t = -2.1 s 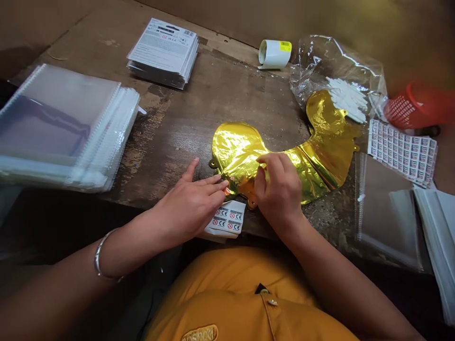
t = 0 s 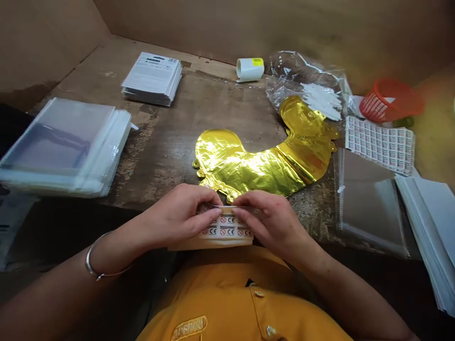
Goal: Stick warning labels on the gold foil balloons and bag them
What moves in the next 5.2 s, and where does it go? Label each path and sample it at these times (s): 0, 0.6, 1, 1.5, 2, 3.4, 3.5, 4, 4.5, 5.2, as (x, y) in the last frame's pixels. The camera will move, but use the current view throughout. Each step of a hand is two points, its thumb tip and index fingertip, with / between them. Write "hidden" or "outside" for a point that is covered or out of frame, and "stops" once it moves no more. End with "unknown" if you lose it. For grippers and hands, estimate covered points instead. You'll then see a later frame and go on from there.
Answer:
sheet of CE warning labels: (220, 229) (204, 233) (200, 234) (198, 234) (197, 235) (199, 234) (202, 230) (215, 218) stops
small warning sticker: hidden hidden hidden hidden hidden (215, 209) (218, 209) (223, 174) (215, 179) hidden
left hand: (219, 211)/(220, 215) (217, 219)/(214, 222) (216, 219)/(212, 223) (216, 217)/(209, 222) (214, 215)/(209, 220) (214, 216)/(209, 221) (210, 216)/(207, 221) (202, 204)/(204, 207) stops
right hand: (234, 214)/(232, 207) (228, 210)/(223, 202) (226, 219)/(216, 216) (224, 216)/(216, 207) (224, 227)/(213, 217) (220, 210)/(218, 216) (225, 211)/(221, 214) (227, 173)/(227, 177) (220, 176)/(221, 181) (223, 173)/(230, 169)

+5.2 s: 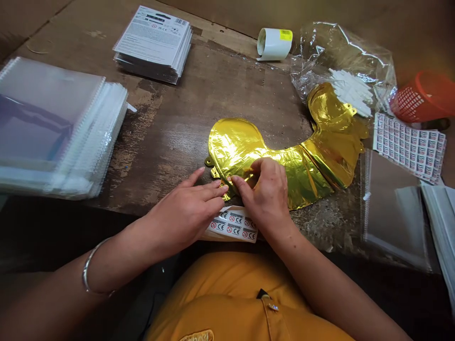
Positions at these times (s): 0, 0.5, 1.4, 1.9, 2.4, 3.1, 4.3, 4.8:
sheet of CE warning labels: (230, 224) (228, 229) (238, 231) (240, 229) (253, 240) (235, 242) (244, 229) (239, 230)
gold foil balloon: (294, 172) (293, 174) (305, 169) (348, 120) (336, 132) stops
small warning sticker: hidden hidden hidden hidden hidden (242, 220) (280, 183) (235, 176)
left hand: (213, 210)/(222, 213) (211, 212)/(212, 215) (233, 208)/(227, 211) (230, 207)/(223, 211) (246, 224)/(244, 226) (248, 228)/(240, 225) (226, 217)/(230, 216) (218, 209)/(223, 205)
right hand: (241, 173)/(250, 169) (239, 195)/(229, 187) (248, 190)/(253, 160) (362, 128)/(362, 128) (268, 233)/(263, 217) (249, 222)/(246, 218) (277, 185)/(278, 188) (241, 173)/(241, 180)

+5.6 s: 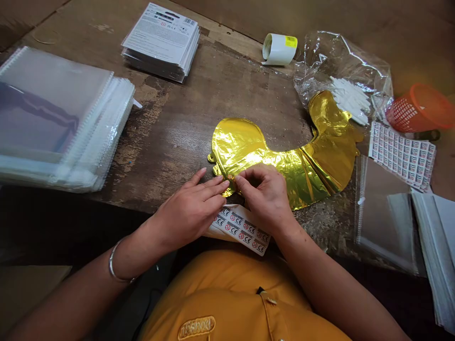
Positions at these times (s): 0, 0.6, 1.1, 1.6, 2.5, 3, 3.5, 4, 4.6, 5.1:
sheet of CE warning labels: (238, 228) (239, 227) (237, 227) (249, 233) (250, 235) (251, 230) (251, 230) (246, 234) (243, 232) (239, 233)
gold foil balloon: (292, 172) (292, 172) (298, 174) (304, 171) (276, 172) (342, 143) (344, 139) stops
left hand: (219, 207)/(225, 204) (219, 206)/(225, 205) (219, 206)/(221, 202) (235, 207)/(234, 204) (239, 204)/(236, 206) (236, 203)/(237, 206) (244, 214)/(234, 217) (243, 217)/(241, 221) (239, 214)/(238, 220) (238, 216)/(238, 221)
right hand: (237, 176)/(238, 183) (258, 170)/(257, 163) (244, 184)/(239, 188) (245, 165)/(252, 182) (288, 159)/(283, 159) (378, 130)/(374, 126) (264, 213)/(265, 218) (245, 209)/(243, 210) (244, 210)/(243, 203) (246, 217)/(242, 223)

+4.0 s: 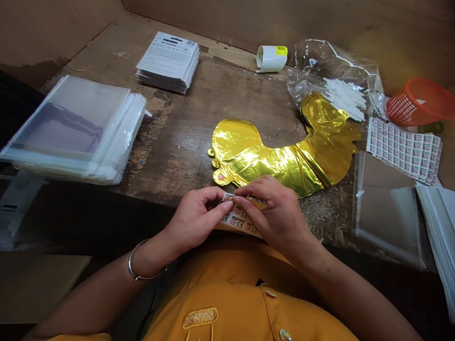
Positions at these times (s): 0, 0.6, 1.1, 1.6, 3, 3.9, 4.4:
sheet of CE warning labels: (238, 218) (236, 217) (232, 217) (233, 217) (236, 216) (225, 216) (237, 221)
small warning sticker: hidden hidden hidden hidden hidden (226, 199) (237, 170)
left hand: (236, 203)/(235, 208) (233, 202)/(233, 208) (232, 203)/(232, 208) (235, 202)/(230, 209) (235, 203)/(230, 210) (235, 203)/(229, 206) (220, 197)/(221, 199)
right hand: (237, 196)/(236, 197) (236, 197)/(236, 192) (238, 202)/(234, 208) (236, 196)/(234, 198) (240, 196)/(238, 191) (237, 212)/(230, 210) (241, 167)/(241, 172)

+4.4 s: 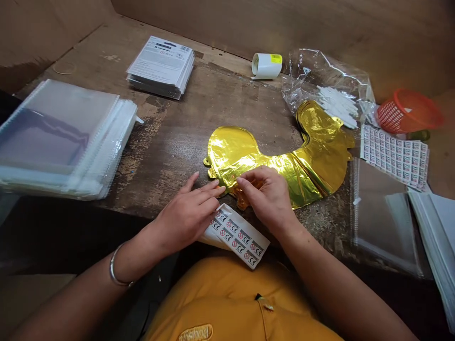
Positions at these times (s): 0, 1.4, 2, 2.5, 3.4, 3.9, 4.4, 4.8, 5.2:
sheet of CE warning labels: (235, 236) (233, 234) (232, 228) (242, 234) (241, 232) (253, 233) (264, 234) (255, 243) (268, 253)
gold foil balloon: (289, 174) (289, 174) (286, 175) (291, 171) (325, 141) stops
left hand: (216, 209)/(217, 211) (214, 210)/(220, 209) (210, 204)/(211, 204) (231, 204)/(231, 203) (227, 207)/(229, 208) (223, 212)/(216, 215) (221, 223)/(202, 203) (230, 251)/(223, 222) (246, 249)/(240, 235)
right hand: (239, 178)/(239, 182) (246, 175)/(243, 172) (234, 181)/(241, 190) (246, 168)/(255, 183) (358, 139)/(357, 134) (305, 227)/(299, 228) (307, 231)/(312, 215) (294, 237)/(305, 229) (293, 254)/(290, 232)

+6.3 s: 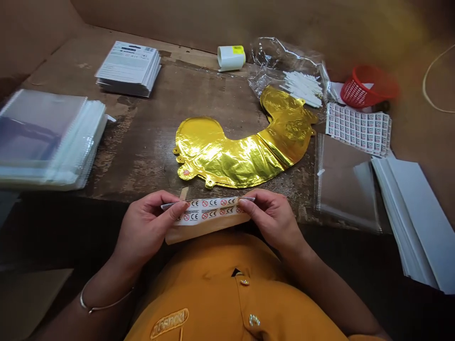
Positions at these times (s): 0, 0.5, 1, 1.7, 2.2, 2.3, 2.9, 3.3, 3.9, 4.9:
sheet of CE warning labels: (208, 213) (208, 210) (216, 213) (197, 225) (196, 220) (196, 219) (188, 229) (188, 228) (188, 202) (189, 200)
small warning sticker: hidden hidden hidden hidden (219, 196) (217, 195) (217, 195) (240, 160) (197, 163) (193, 167)
left hand: (187, 203)/(181, 208) (180, 200)/(172, 206) (207, 206)/(205, 210) (206, 208)/(203, 214) (204, 205)/(203, 212) (204, 203)/(200, 212) (203, 204)/(194, 211) (193, 200)/(191, 205) (182, 189)/(183, 195) (183, 190)/(184, 194)
right hand: (241, 201)/(240, 208) (242, 201)/(235, 203) (230, 207)/(226, 206) (233, 201)/(230, 189) (225, 195)/(222, 197) (226, 199)/(219, 199) (227, 202)/(217, 204) (243, 167)/(241, 165) (200, 158)/(203, 164) (196, 162)/(200, 169)

